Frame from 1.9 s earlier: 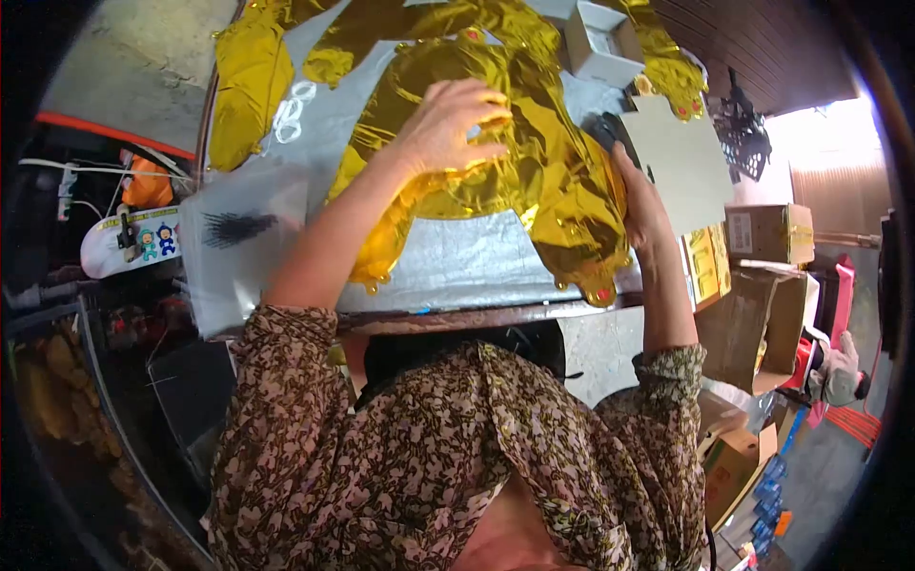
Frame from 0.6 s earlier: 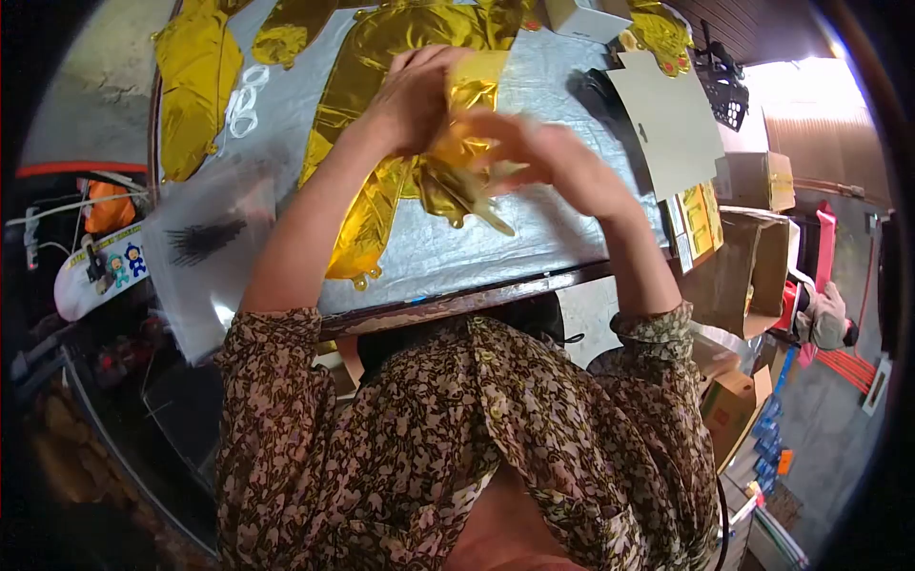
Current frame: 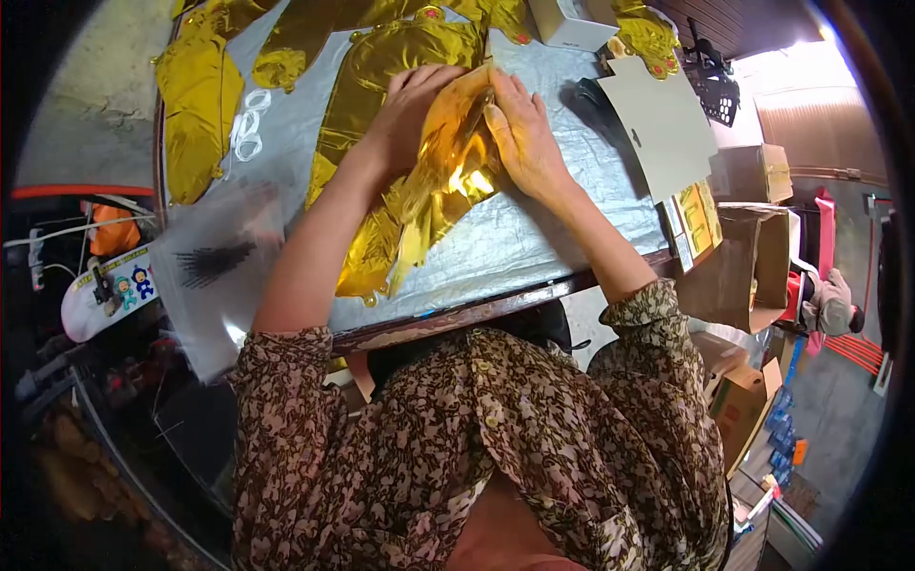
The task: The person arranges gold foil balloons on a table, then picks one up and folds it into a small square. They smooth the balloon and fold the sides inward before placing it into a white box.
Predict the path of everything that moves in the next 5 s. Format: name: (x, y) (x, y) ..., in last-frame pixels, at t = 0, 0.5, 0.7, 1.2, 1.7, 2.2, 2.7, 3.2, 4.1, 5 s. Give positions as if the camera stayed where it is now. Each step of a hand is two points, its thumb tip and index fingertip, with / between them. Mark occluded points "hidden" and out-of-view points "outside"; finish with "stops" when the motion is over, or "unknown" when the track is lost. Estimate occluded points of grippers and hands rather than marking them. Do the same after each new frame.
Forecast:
gold foil balloon: (436, 157) (424, 155) (422, 156) (421, 155) (417, 157) (411, 154) (407, 159) (406, 160) (408, 163) (415, 167)
left hand: (463, 123)/(470, 77) (454, 127)/(459, 84) (444, 111)/(450, 77) (441, 112)/(447, 57) (435, 101)/(443, 48) (427, 64)/(442, 36) (412, 46)/(451, 22) (440, 57)/(470, 45) (449, 87)/(463, 70) (469, 98)/(455, 45)
right hand: (489, 113)/(494, 73) (479, 112)/(484, 76) (483, 110)/(485, 77) (474, 117)/(482, 80) (465, 125)/(473, 85) (463, 129)/(465, 89) (458, 133)/(459, 93) (449, 139)/(453, 94) (461, 127)/(469, 78) (485, 86)/(479, 66)

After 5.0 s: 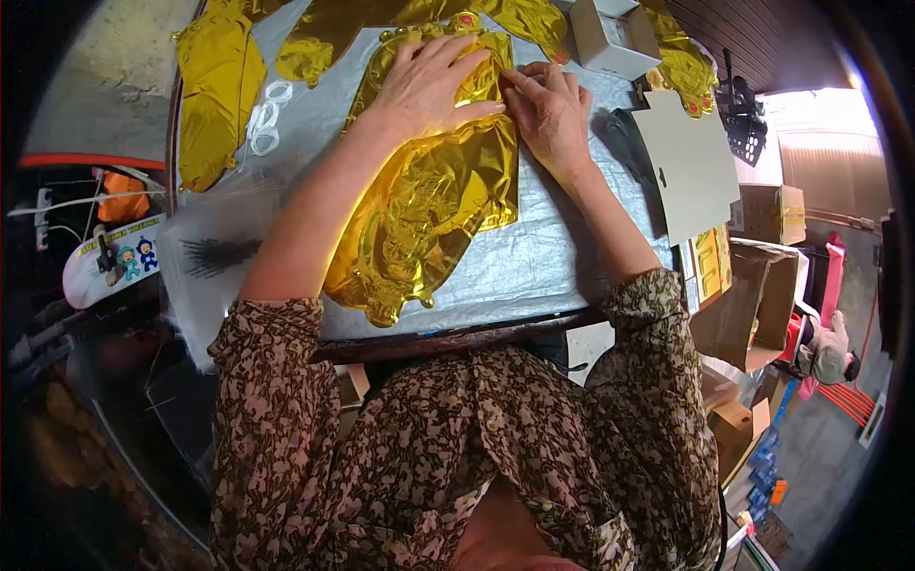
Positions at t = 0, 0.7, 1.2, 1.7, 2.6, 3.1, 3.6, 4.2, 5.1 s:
left hand: (494, 104)/(484, 49) (494, 110)/(488, 52) (495, 110)/(491, 51) (498, 105)/(485, 45) (482, 99)/(474, 39) (483, 97)/(480, 42) (492, 88)/(506, 63) (400, 125)/(386, 98) (477, 90)/(492, 73)
right hand: (511, 94)/(507, 73) (510, 61)/(520, 46) (517, 37)/(545, 45) (506, 122)/(535, 141) (510, 141)/(523, 133) (490, 151)/(496, 118) (491, 154)/(498, 120) (492, 152)/(492, 121) (488, 159)/(485, 131)

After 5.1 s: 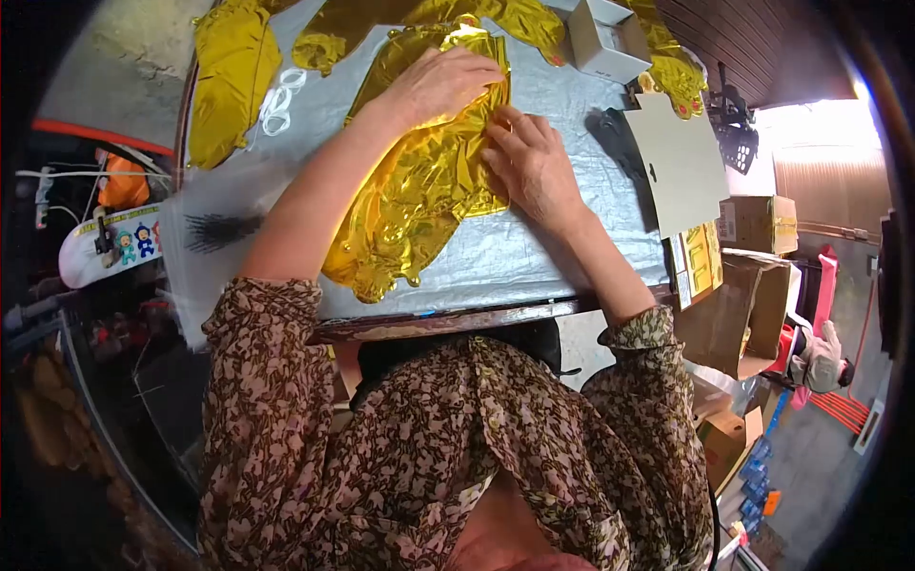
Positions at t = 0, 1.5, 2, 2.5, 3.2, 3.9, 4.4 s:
gold foil balloon: (429, 157) (412, 153) (411, 155) (409, 160) (401, 161) (417, 165) (447, 172)
left hand: (483, 90)/(497, 76) (347, 106)/(340, 96) (380, 152)/(324, 150) (389, 168)/(323, 158) (399, 124)/(381, 106) (408, 147)/(407, 98) (450, 133)/(437, 111)
right hand: (492, 152)/(491, 125) (483, 120)/(472, 98) (458, 114)/(447, 99) (445, 149)/(427, 138) (459, 153)/(421, 146) (453, 160)/(419, 149) (452, 159)/(428, 148)

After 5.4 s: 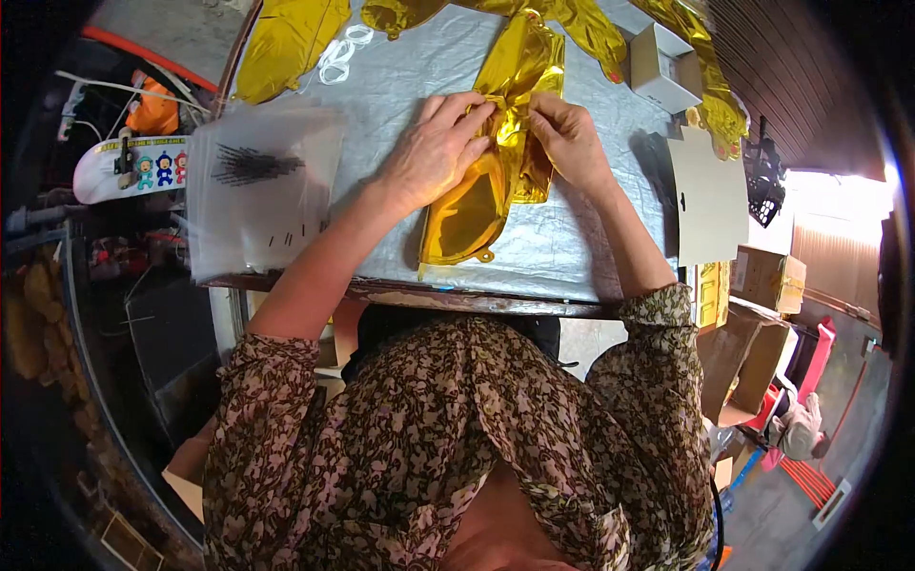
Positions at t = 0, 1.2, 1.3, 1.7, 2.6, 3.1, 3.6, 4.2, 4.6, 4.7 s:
gold foil balloon: (500, 143) (495, 127) (498, 125) (456, 139) (473, 143) (474, 142) (482, 140) (508, 147) (500, 142) (502, 139)
left hand: (481, 141)/(489, 107) (463, 12)/outside (444, 6)/outside (440, 64)/(419, 60) (456, 65)/(436, 62) (459, 63)/(436, 64) (472, 89)/(464, 56) (517, 80)/(497, 64) (494, 70)/(503, 54) (489, 68)/(506, 49)
right hand: (521, 117)/(520, 118) (477, 92)/(500, 99) (462, 79)/(477, 88) (482, 88)/(475, 72) (505, 92)/(498, 74) (504, 94)/(494, 75) (507, 99)/(490, 75) (510, 107)/(498, 82) stops

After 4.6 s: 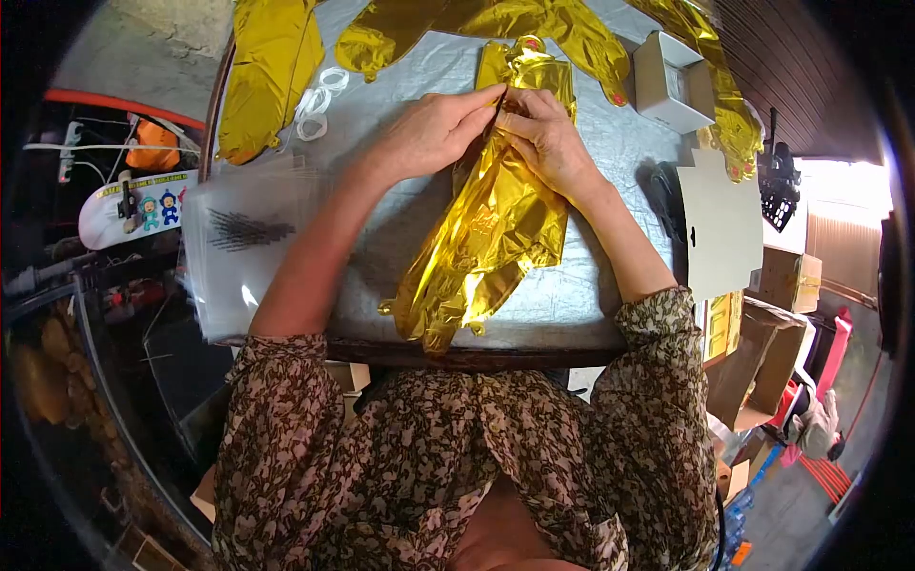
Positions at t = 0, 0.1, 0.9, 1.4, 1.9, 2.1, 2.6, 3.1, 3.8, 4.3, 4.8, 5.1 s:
gold foil balloon: (500, 188) (502, 184) (524, 192) (522, 197) (513, 205) (512, 206) (507, 199) (511, 184) (518, 188) (517, 186) (520, 183) (524, 183)
left hand: (487, 113)/(497, 87) (482, 109)/(500, 82) (486, 119)/(490, 79) (487, 127)/(491, 82) (490, 137)/(488, 79) (492, 156)/(492, 77) (490, 157)/(494, 78) (500, 113)/(499, 63) (515, 128)/(534, 96) (523, 137)/(538, 106) (510, 142)/(549, 124) (511, 147)/(550, 128)
right hand: (505, 139)/(493, 121) (505, 138)/(492, 120) (519, 139)/(504, 104) (538, 139)/(535, 142) (507, 187)/(502, 187) (506, 191)/(504, 191) (512, 174)/(506, 145) (519, 173)/(509, 137) (585, 112)/(583, 102) (553, 86)/(569, 100) (559, 75)/(574, 94) (561, 67)/(582, 89)

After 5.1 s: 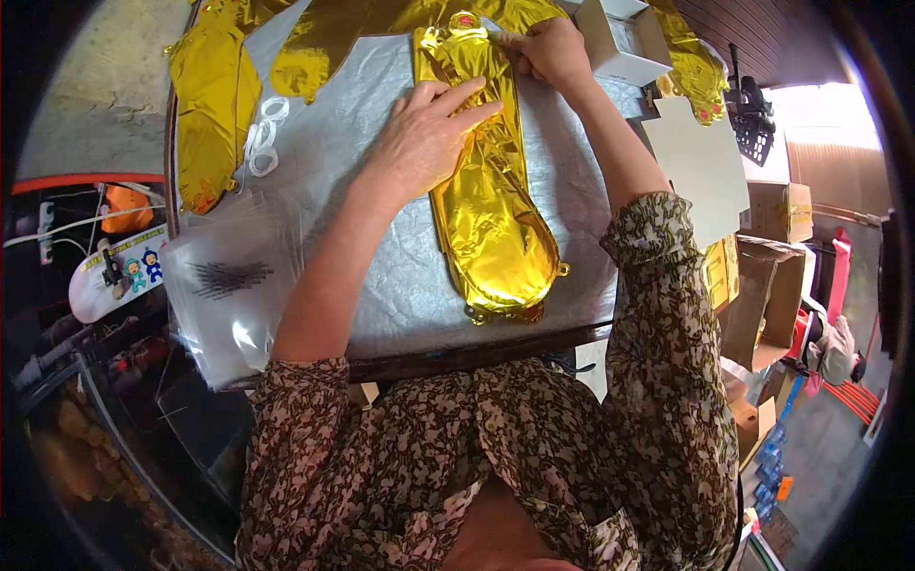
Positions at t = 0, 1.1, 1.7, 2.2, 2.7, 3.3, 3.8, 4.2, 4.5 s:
left hand: (461, 134)/(496, 107) (469, 133)/(499, 99) (472, 129)/(497, 98) (479, 126)/(495, 98) (480, 124)/(494, 98) (482, 127)/(496, 100) (483, 125)/(496, 100) (479, 117)/(497, 94) (471, 117)/(491, 86)
right hand: (497, 43)/(525, 61) (490, 27)/(511, 43) (499, 48)/(513, 42) (516, 40)/(526, 53) (510, 40)/(525, 48) (514, 46)/(543, 49) (519, 64)/(553, 69) (539, 155)/(536, 141) (512, 188)/(488, 169)

